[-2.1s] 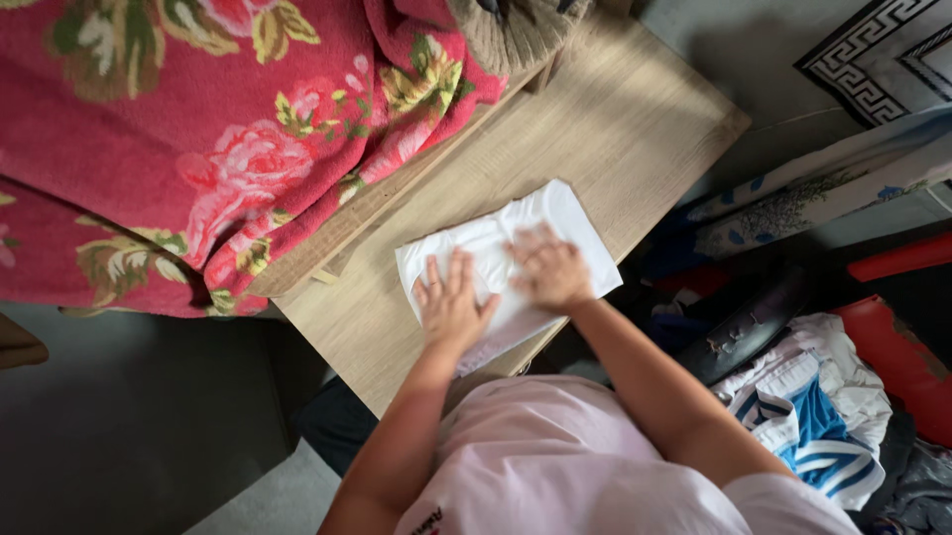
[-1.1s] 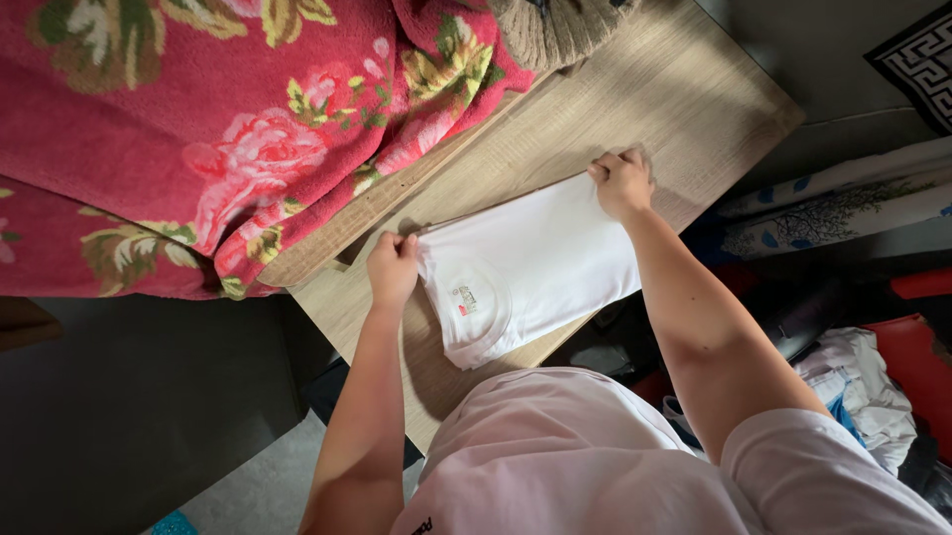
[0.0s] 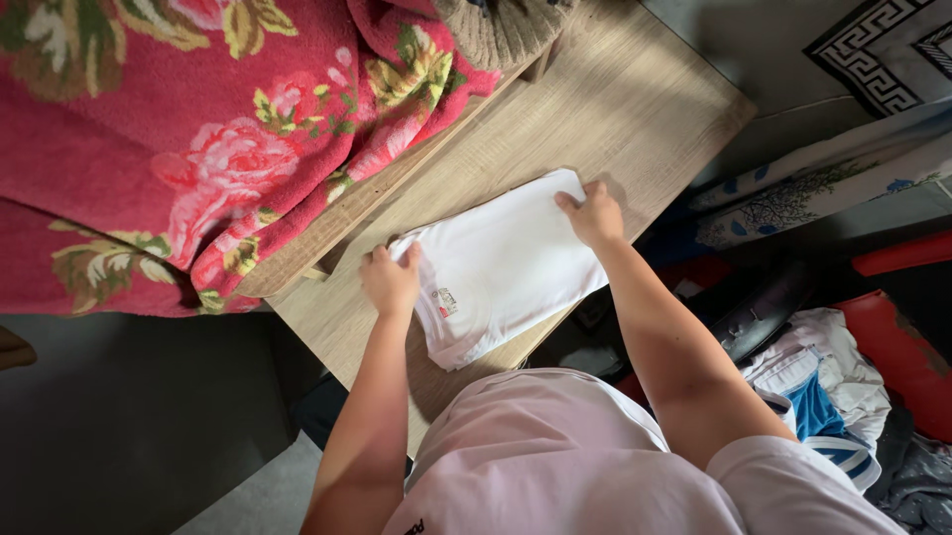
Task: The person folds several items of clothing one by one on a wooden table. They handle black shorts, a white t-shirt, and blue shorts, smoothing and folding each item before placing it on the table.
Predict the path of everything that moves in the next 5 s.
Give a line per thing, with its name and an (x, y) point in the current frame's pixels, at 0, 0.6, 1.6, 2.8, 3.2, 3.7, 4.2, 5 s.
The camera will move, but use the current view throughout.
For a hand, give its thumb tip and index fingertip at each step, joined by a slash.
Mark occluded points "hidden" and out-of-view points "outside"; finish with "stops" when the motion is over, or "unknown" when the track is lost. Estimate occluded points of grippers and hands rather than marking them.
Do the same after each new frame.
folded white t-shirt with red neck label: (503, 267) (503, 265) (503, 265) (503, 265) (490, 260) (568, 250) (706, 90) (691, 72)
left hand: (417, 247)/(387, 252) (498, 296)/(461, 255) (438, 248)/(371, 234) (478, 316)/(445, 268) (449, 310)/(403, 300) (503, 228)/(488, 202) (659, 5)/outside (675, 84)/(668, 27)
right hand: (558, 194)/(585, 191) (520, 279)/(518, 240) (565, 187)/(582, 164) (502, 293)/(493, 260) (566, 236)/(607, 209) (656, 263)/(659, 236) (760, 132)/(778, 122) (760, 139)/(769, 139)

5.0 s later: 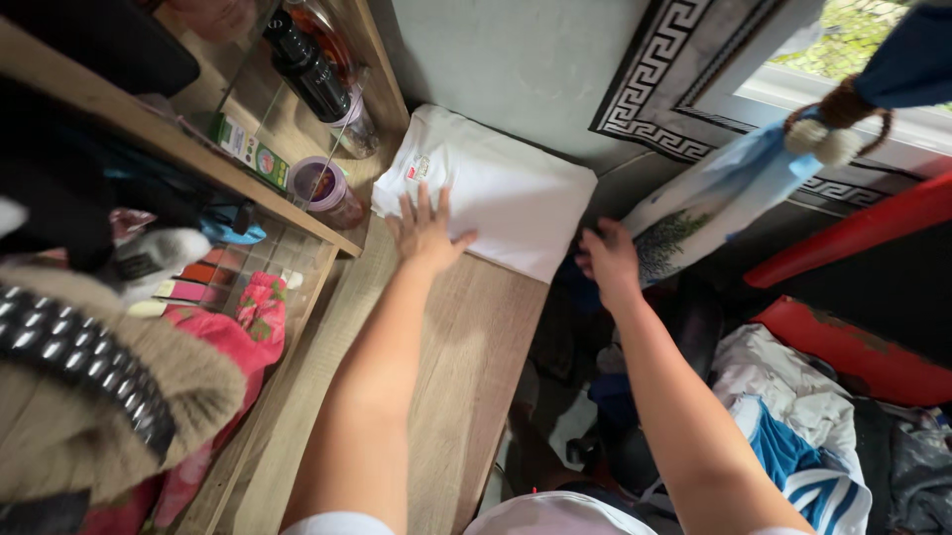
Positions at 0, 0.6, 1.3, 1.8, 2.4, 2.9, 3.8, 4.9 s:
blue shorts with white trim: (796, 468) (796, 468) (740, 493) (707, 524) outside outside outside outside
left hand: (478, 236)/(445, 188) outside/(630, 526) outside outside outside outside outside outside
right hand: (587, 239)/(600, 226) (758, 516)/(835, 515) outside outside outside outside outside outside

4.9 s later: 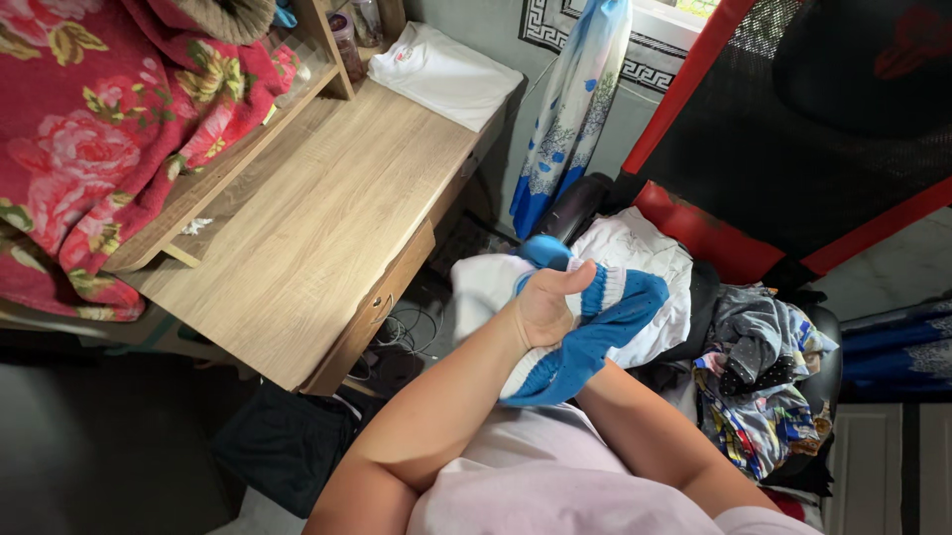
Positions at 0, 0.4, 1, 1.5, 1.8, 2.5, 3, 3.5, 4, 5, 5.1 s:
blue shorts with white trim: (573, 327) (521, 318) (497, 279) (493, 235) (439, 236) (376, 244) (409, 229) (478, 250) (466, 163) (237, 41) (252, 94)
left hand: (589, 265)/(623, 283) (485, 241)/(508, 250) (452, 214)/(503, 237) (429, 322)/(416, 286) (317, 219)/(295, 202) (320, 105)/(355, 69) (356, 114)/(384, 76) (433, 204)/(454, 188) (434, 173)/(407, 126) (172, 52)/(154, 6) (186, 138)/(167, 108)
right hand: (574, 268)/(574, 324) (546, 296)/(524, 306) (577, 254)/(569, 227) (555, 104)/(530, 81) (610, 125)/(596, 124) (526, 319)/(468, 283) (456, 272)/(471, 235) (540, 174)/(527, 160) (490, 103)/(502, 112) (293, 85)/(286, 40) (301, 171)/(285, 134)

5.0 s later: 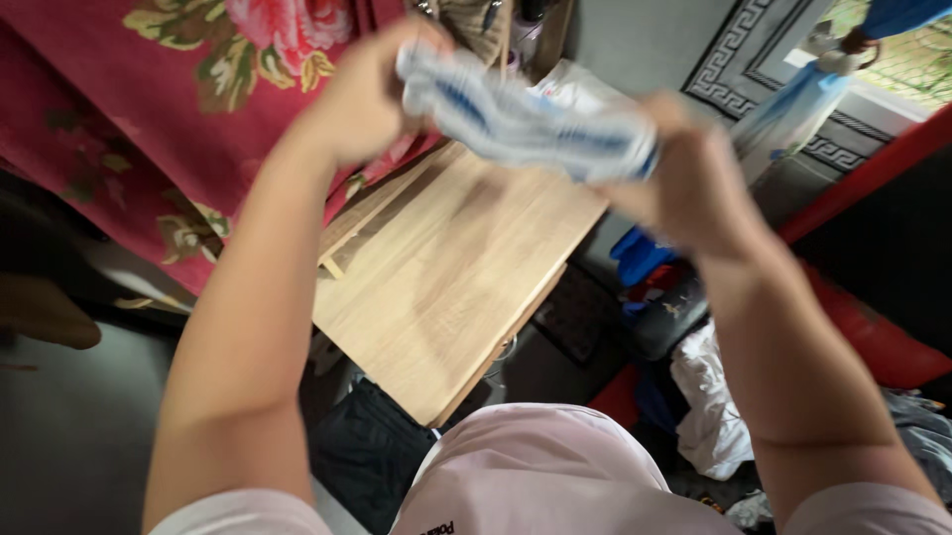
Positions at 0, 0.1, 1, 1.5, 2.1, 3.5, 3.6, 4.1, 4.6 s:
blue shorts with white trim: (528, 122) (503, 164) (444, 262) (464, 257) (471, 398) (350, 483) (346, 481) (381, 427) (396, 428)
left hand: (442, 115)/(446, 72) (413, 191)/(411, 164) (391, 279)/(397, 252) (423, 269)/(387, 245) (417, 419)/(421, 384) (352, 518)/(363, 510) (384, 521)/(396, 514) (353, 435)/(333, 419) (373, 428)/(355, 415)
right hand: (589, 181)/(592, 133) (536, 250)/(535, 214) (494, 307)/(487, 277) (512, 283)/(551, 267) (537, 412)/(520, 392) (363, 443)/(372, 447) (339, 430)/(343, 432) (430, 452)/(447, 450) (416, 450)/(428, 451)

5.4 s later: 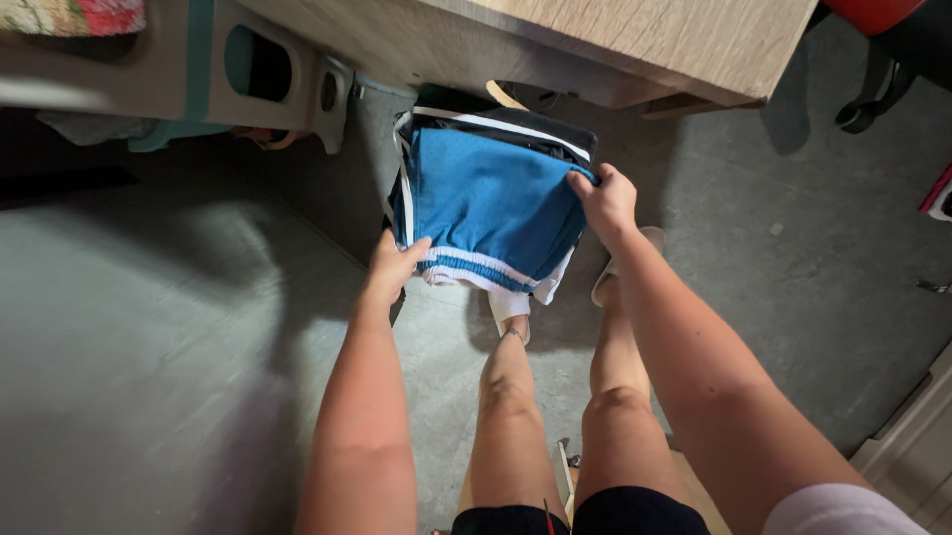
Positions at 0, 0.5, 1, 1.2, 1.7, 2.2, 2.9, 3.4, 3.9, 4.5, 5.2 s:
left hand: (429, 239)/(413, 226) (452, 265)/(385, 236) (601, 338)/(579, 306) (760, 283)/(734, 245) outside outside unknown
right hand: (570, 177)/(589, 180) (570, 229)/(595, 200) (727, 282)/(737, 257) outside outside outside unknown

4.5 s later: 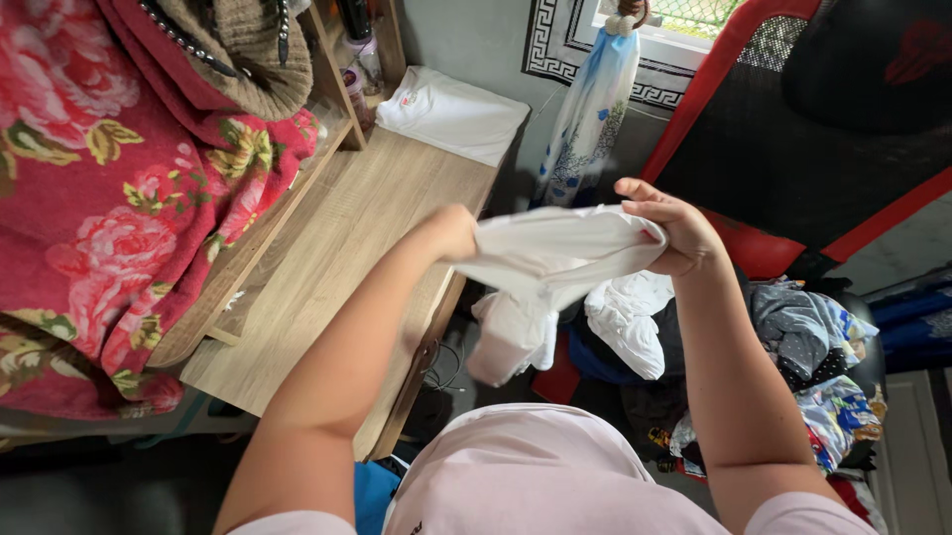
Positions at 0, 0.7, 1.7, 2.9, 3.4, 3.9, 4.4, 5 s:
crumpled plain white t-shirt: (543, 267) (562, 278) (603, 268) (576, 255) (559, 289) (521, 335) (599, 285) (608, 234)
left hand: (471, 245)/(473, 235) (514, 251)/(507, 246) (552, 281)/(567, 276) (559, 265)/(578, 268) (421, 208)/(447, 198) (367, 196)/(393, 183) (495, 292)/(505, 266) (280, 230)/(301, 226)
right hand: (633, 203)/(627, 188) (701, 223)/(696, 203) (580, 254)/(574, 238) (623, 244)/(610, 230) (683, 219)/(662, 208) (791, 220)/(765, 209) (876, 190)/(858, 172) (904, 168)/(873, 158)

